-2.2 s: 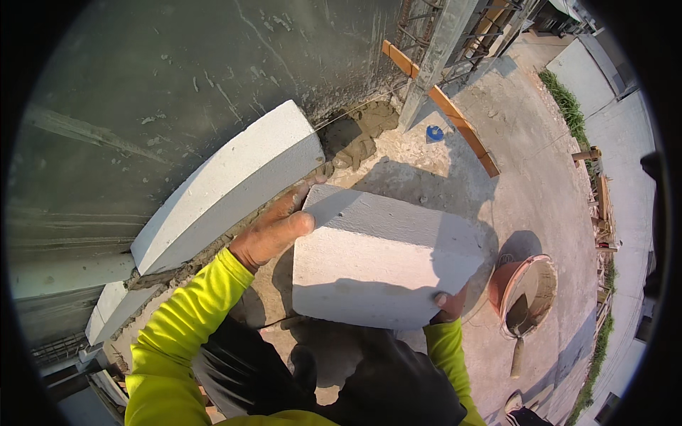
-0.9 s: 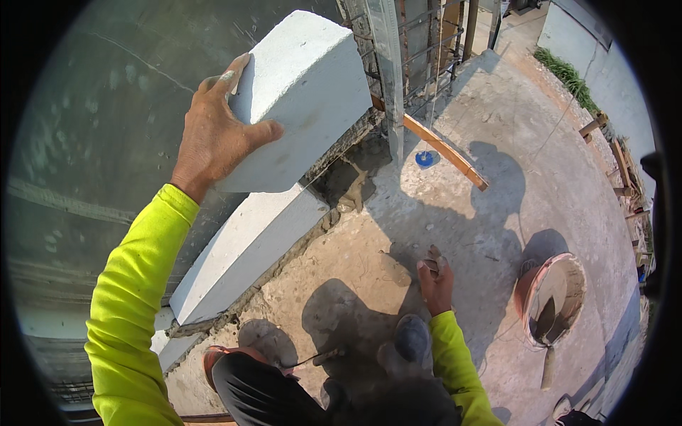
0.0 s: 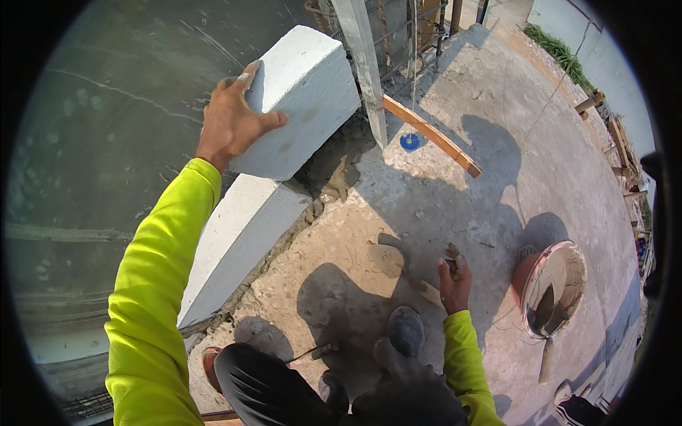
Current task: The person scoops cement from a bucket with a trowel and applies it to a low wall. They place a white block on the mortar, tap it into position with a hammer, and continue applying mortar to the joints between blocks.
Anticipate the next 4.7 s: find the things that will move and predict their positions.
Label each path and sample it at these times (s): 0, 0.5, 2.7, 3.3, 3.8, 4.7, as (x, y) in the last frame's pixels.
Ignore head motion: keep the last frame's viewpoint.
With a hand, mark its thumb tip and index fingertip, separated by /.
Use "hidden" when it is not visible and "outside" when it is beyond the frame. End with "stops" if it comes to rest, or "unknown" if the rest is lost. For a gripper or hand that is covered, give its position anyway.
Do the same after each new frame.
short white concrete block: (299, 101) (311, 116) (324, 135) stops
claw hammer with red shaft: (312, 353) (312, 353) (305, 356) (343, 340) (438, 233) (381, 121)
left hand: (283, 120)/(255, 67) (303, 133)/(276, 84) (246, 168)/(246, 151) (296, 186)/(268, 134) (297, 170)/(299, 112) (302, 168)/(305, 111)
right hand: (441, 261)/(450, 246) (447, 263)/(457, 248) (341, 354)/(326, 342) (385, 352)/(388, 336) (423, 287)/(431, 280) (401, 159)/(411, 134)

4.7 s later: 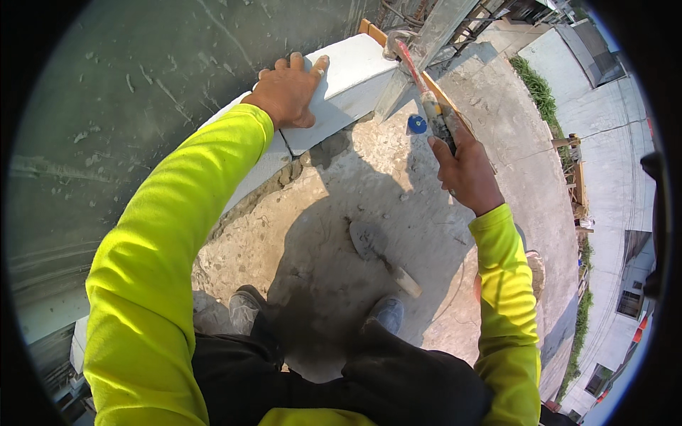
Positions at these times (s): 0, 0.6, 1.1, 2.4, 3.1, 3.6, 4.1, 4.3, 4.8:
claw hammer with red shaft: (424, 94) (428, 84) (418, 86) (433, 220) (434, 259) stops
wooden-handled trowel: (380, 256) (380, 256) (380, 256) (380, 256) (365, 221) (328, 169) (351, 158) (355, 148) (345, 159)
left hand: (299, 119)/(323, 57) (302, 119)/(313, 58) (295, 96)/(287, 59) (288, 95)/(286, 61) (282, 93)/(278, 62) (260, 100)/(258, 69) stops
right hand: (432, 138)/(442, 118) (435, 137)/(445, 139) (427, 131)/(438, 134) (437, 259)/(448, 237) (374, 258)/(374, 260) (322, 184)/(310, 197) (349, 165)/(345, 171) (349, 164)/(351, 173) (348, 168)/(346, 177)

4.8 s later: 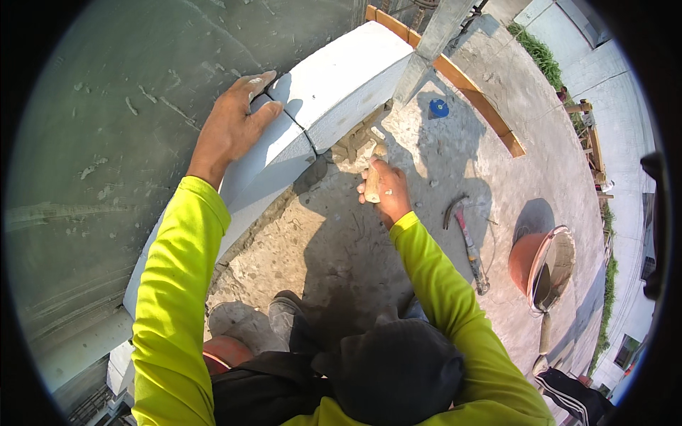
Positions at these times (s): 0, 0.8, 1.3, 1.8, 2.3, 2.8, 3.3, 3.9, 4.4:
wooden-handled trowel: (371, 151) (345, 180) (317, 198) (317, 208) (350, 232) (377, 162) (367, 153) (329, 201) (381, 195)
left hand: (275, 104)/(272, 73) (265, 98)/(258, 70) (268, 101)/(258, 74) (259, 102)/(253, 77) (269, 106)/(270, 81) (262, 109)/(261, 84) (241, 115)/(240, 89) (221, 102)/(219, 77) (280, 308)/(282, 281)
right hand: (375, 161)/(373, 170) (349, 204)/(351, 211) (313, 221)/(318, 227) (322, 243)/(328, 244) (365, 271)/(373, 250) (378, 189)/(378, 192) (370, 160)/(364, 167) (338, 230)/(335, 233) (391, 223)/(393, 221)

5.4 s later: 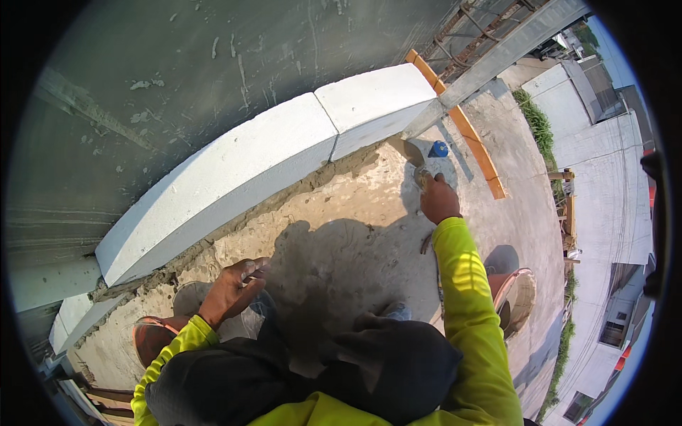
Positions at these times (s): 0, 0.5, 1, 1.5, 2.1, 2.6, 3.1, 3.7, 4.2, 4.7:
wooden-handled trowel: (416, 162) (393, 172) (369, 173) (341, 196) (299, 257) (268, 210) (227, 259) (249, 289) (371, 215) (338, 229)
mortar-stained orange bucket: (161, 339) (161, 339) (161, 339) (161, 339) (161, 339) (161, 339) (161, 339) (165, 361) (171, 361) (144, 387)
left hand: (262, 283)/(266, 262) (255, 282)/(261, 263) (252, 281)/(256, 263) (252, 282)/(256, 265) (263, 303)/(265, 286) (272, 359)/(268, 340) (259, 359)/(253, 344) (195, 399)/(198, 385) (181, 387)/(181, 377) (173, 398)/(175, 392)
right hand: (426, 192)/(428, 176) (400, 182)/(389, 190) (371, 173)/(365, 178) (339, 220)/(335, 222) (323, 281)/(321, 261) (293, 223)/(279, 205) (254, 275)/(243, 255) (263, 300)/(265, 281) (360, 238)/(371, 233) (334, 259)/(341, 250)

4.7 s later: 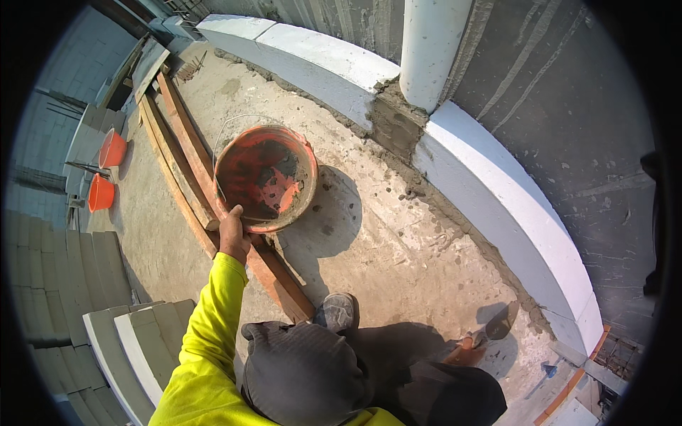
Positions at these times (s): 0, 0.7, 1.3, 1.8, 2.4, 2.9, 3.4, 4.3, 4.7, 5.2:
wooden-handled trowel: (490, 330) (405, 233) (380, 281) (386, 401) (554, 252) (460, 292) (290, 165) outside hidden (544, 275)
mortar-stained orange bucket: (265, 179) (301, 195) (195, 182) (580, 355) (333, 244) (319, 231) (287, 231) hidden (380, 210) (149, 306)
left hand: (238, 205)/(244, 202) (264, 231)/(262, 221) (190, 337)/(171, 225) (205, 405)/(220, 240) (236, 312)/(247, 290) (234, 314)/(243, 287) (173, 347)/(189, 283) unknown
right hand: (466, 336)/(470, 337) (433, 298)/(433, 260) (395, 311)/(401, 268) outside/(385, 416) (545, 413)/(549, 333) (487, 397)/(498, 334) (409, 330)/(418, 238) outside unknown

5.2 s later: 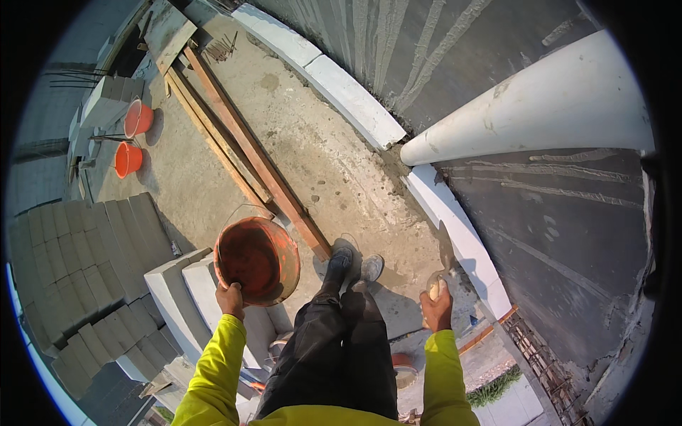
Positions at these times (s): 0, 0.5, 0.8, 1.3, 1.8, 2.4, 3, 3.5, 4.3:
wooden-handled trowel: (442, 261) (430, 305) (421, 303) (373, 245) (319, 173) (254, 89) (232, 56) (240, 51) (267, 82)
mortar-stained orange bucket: (257, 261) (225, 245) (235, 284) (267, 314) hidden hidden hidden hidden hidden
left hand: (237, 285)/(234, 275) (202, 260)/(198, 253) (216, 286)/(217, 278) (267, 352)/(265, 358) (176, 249)/(180, 246) (171, 128)/(177, 121) (186, 100)/(190, 98) (183, 92)/(187, 93) (190, 97)/(194, 97)
right hand: (424, 293)/(435, 279) (421, 329)/(428, 324) (410, 333)/(425, 323) (374, 280)/(385, 265) (316, 193)/(332, 190) (251, 93)/(266, 96) (227, 56)/(238, 61) (236, 53)/(239, 58) (260, 83)/(273, 87)

